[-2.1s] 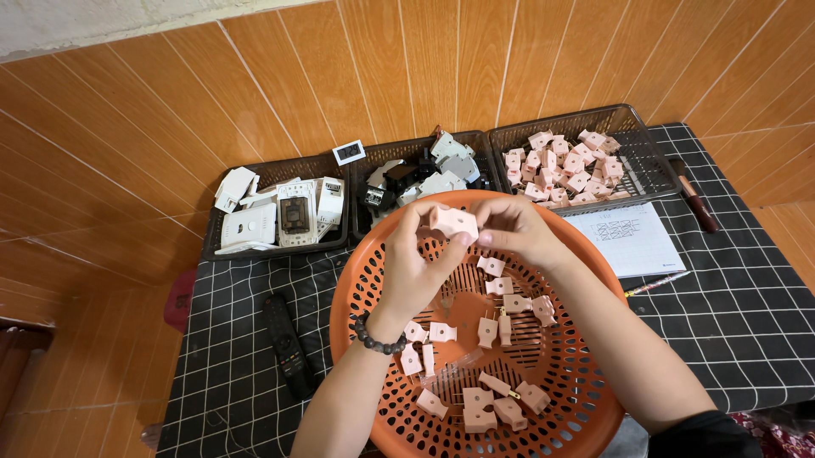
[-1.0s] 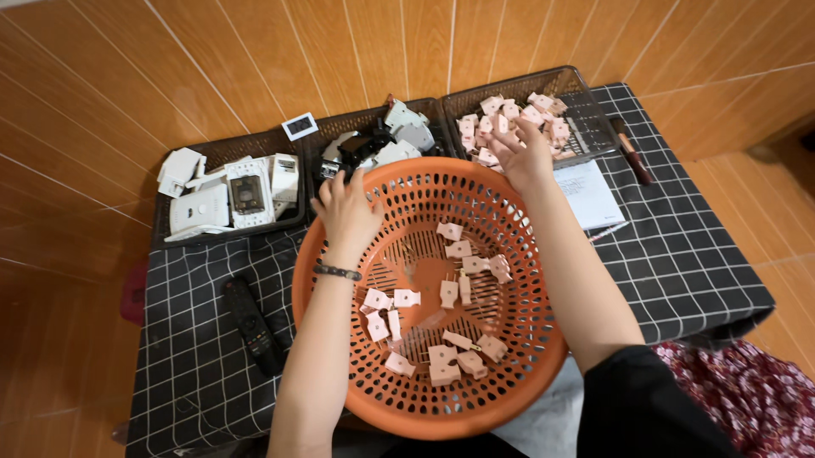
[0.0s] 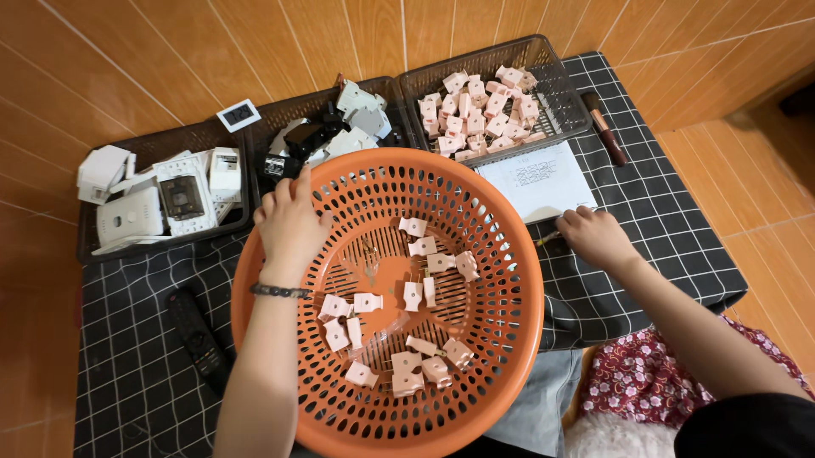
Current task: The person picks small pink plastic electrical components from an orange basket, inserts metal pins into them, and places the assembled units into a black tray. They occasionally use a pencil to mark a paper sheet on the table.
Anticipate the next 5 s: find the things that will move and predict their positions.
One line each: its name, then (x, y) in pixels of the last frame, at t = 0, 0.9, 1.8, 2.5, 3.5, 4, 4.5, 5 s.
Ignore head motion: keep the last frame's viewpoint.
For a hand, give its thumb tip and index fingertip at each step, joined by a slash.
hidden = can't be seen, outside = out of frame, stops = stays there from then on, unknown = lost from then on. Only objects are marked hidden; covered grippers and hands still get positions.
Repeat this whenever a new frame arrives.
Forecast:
pink plastic plug: (367, 303) (367, 303) (367, 303) (367, 303) (377, 291) (390, 172) (366, 244) (369, 251)
pencil with red eraser: (563, 230) (603, 172) (589, 180) (579, 231) (562, 244) stops
left hand: (328, 213)/(304, 171) (330, 211)/(306, 168) (336, 213)/(312, 165) (347, 211)/(320, 159) (323, 194)/(310, 156) (323, 228)/(324, 178) (349, 257)/(330, 219) (347, 265)/(337, 239)
right hand: (568, 228)/(570, 230) (573, 162)/(571, 162) (576, 169)/(571, 170) (593, 237)/(599, 227) (389, 294)/(369, 282) (401, 192)/(405, 136) (448, 217)/(420, 204) (415, 224)/(392, 199)

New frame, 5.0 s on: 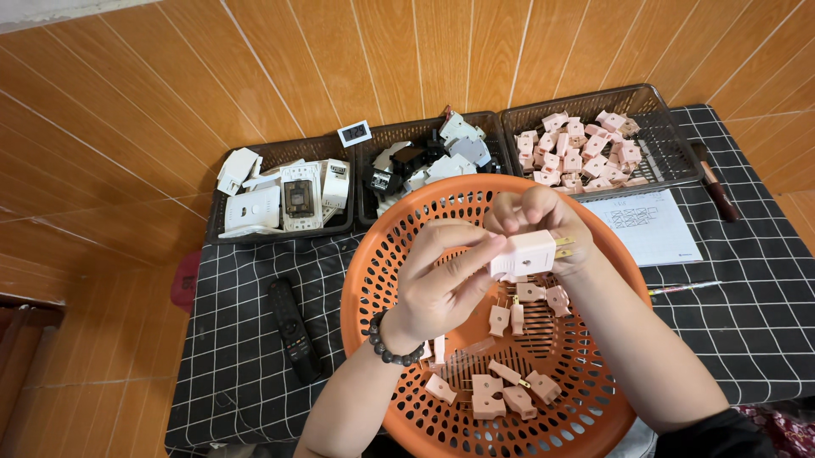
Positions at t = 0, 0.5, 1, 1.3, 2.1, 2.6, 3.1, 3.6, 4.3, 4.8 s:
pink plastic plug: (525, 254) (514, 246) (508, 230) (505, 241) (507, 227) (505, 227) (490, 217) (489, 221) (477, 212) (482, 225)
left hand: (498, 266)/(501, 239) (503, 271)/(491, 231) (508, 244)/(498, 211) (505, 256)/(504, 228) (499, 252)/(476, 209) (486, 235)/(479, 209) (482, 226)/(476, 201) (490, 240)/(475, 208) (461, 223)/(471, 230) (480, 234)/(471, 207)
right hand: (549, 241)/(528, 216) (549, 242)/(511, 224) (535, 224)/(491, 184) (527, 212)/(477, 199) (534, 212)/(516, 217) (539, 225)/(477, 198) (520, 198)/(475, 178) (519, 205)/(502, 233) (508, 217)/(490, 211) (499, 200)/(470, 209)

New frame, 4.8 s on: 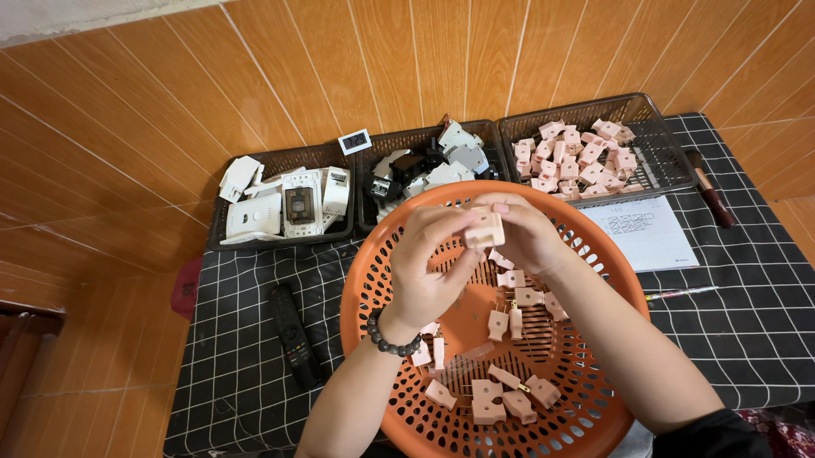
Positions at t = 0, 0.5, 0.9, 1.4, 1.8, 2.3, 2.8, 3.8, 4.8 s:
pink plastic plug: (483, 230) (475, 219) (485, 215) (482, 216) (487, 223) (485, 223) (483, 217) (477, 213) (472, 226)
left hand: (480, 238)/(471, 212) (477, 232)/(460, 197) (474, 227)/(469, 192) (466, 227)/(462, 199) (486, 241)/(465, 208) (482, 241)/(460, 214) (481, 229)/(471, 196) (464, 227)/(456, 191) (479, 233)/(467, 200)
right hand: (498, 206)/(471, 215) (501, 203)/(473, 208) (516, 218)/(503, 203) (508, 205)/(496, 196) (509, 205)/(492, 207) (510, 206)/(498, 216) (506, 213)/(494, 215) (507, 211)/(495, 213) (489, 215)/(462, 225)

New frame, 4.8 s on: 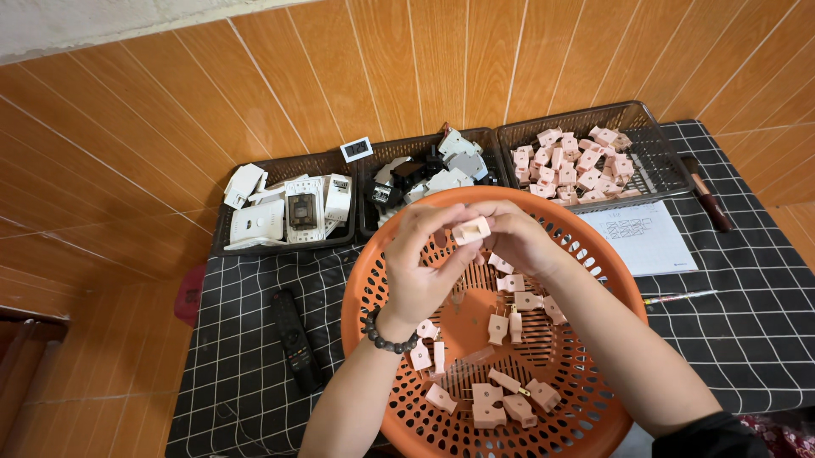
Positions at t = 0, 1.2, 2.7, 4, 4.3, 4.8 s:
pink plastic plug: (470, 230) (478, 215) (472, 225) (472, 210) stops
left hand: (476, 236)/(464, 203) (468, 227)/(466, 187) (453, 228)/(461, 237) (465, 227)/(462, 197) (466, 224)/(462, 188) (470, 225)/(460, 189)
right hand: (487, 219)/(461, 230) (497, 226)/(490, 200) (489, 235)/(478, 215) (484, 215)/(481, 190) (498, 213)/(486, 195) (495, 209)/(478, 196)

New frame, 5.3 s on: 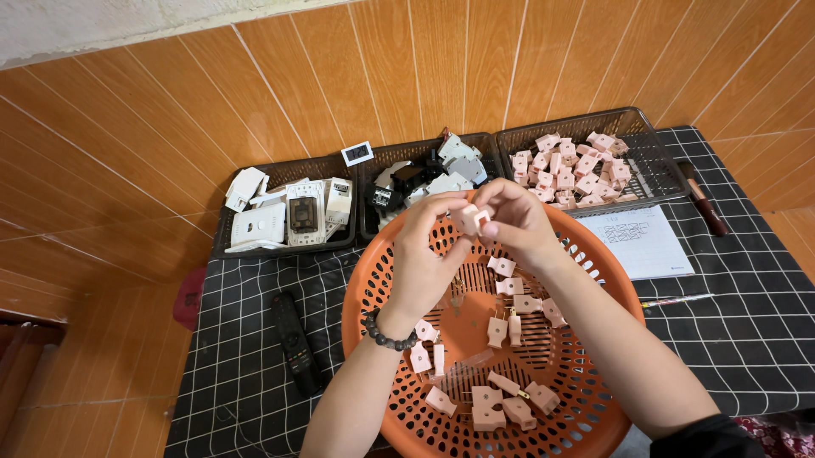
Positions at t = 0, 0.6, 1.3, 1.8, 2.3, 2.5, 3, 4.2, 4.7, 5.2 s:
pink plastic plug: (471, 220) (481, 219) (470, 219) (479, 215) (588, 181) hidden hidden hidden hidden hidden
pencil with red eraser: (676, 299) (676, 299) (676, 299) (676, 299) (676, 299) (676, 299) (674, 312) (710, 237) (697, 236) (701, 241)
left hand: (472, 230)/(464, 200) (478, 234)/(466, 206) (455, 226)/(459, 202) (460, 226)/(474, 213) (431, 232)/(415, 205) (406, 233)/(414, 199) (399, 238)/(407, 206) (400, 243)/(408, 203) (403, 242)/(408, 204) (407, 241)/(409, 203)
right hand: (482, 223)/(474, 205) (506, 197)/(488, 217) (492, 207)/(471, 213) (496, 206)/(468, 204) (611, 172)/(581, 168) (639, 161)/(615, 146) (675, 316)/(674, 312) (668, 231)/(662, 233) stops

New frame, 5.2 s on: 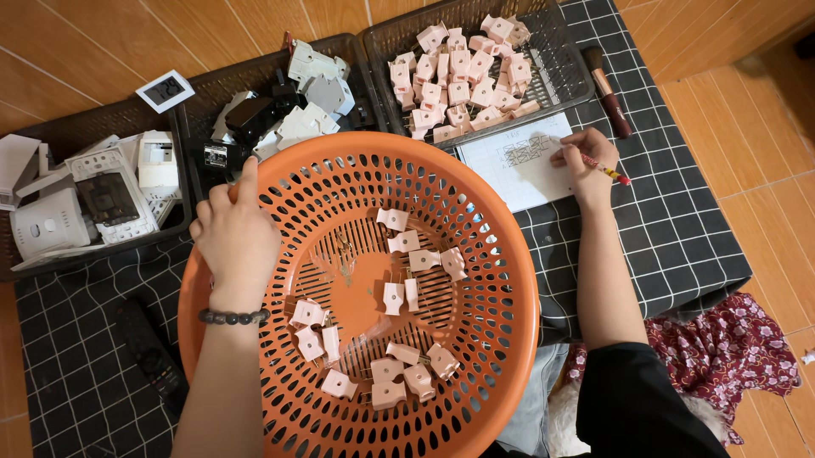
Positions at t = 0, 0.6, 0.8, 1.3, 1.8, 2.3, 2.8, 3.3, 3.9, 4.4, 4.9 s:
pencil with red eraser: (596, 164) (602, 166) (606, 169) (604, 170) (602, 173) (604, 164) (595, 160) (627, 194) (581, 225) stops
left hand: (261, 216)/(249, 164) (262, 215)/(247, 165) (261, 216)/(247, 165) (261, 215)/(246, 165) (260, 215)/(246, 165) (262, 215)/(245, 165) (262, 216)/(246, 163) (263, 214)/(249, 161) (261, 205)/(244, 160) (265, 197)/(241, 148) (264, 196)/(247, 152)
right hand: (566, 146)/(560, 141) (565, 140)/(559, 143) (567, 142)/(565, 123) (560, 151)/(579, 98) (567, 148)/(580, 111) (562, 136)/(569, 150) (561, 143)/(563, 152) (603, 147)/(592, 153) (547, 175)/(568, 122) (318, 319)/(290, 301) (307, 322)/(315, 327)

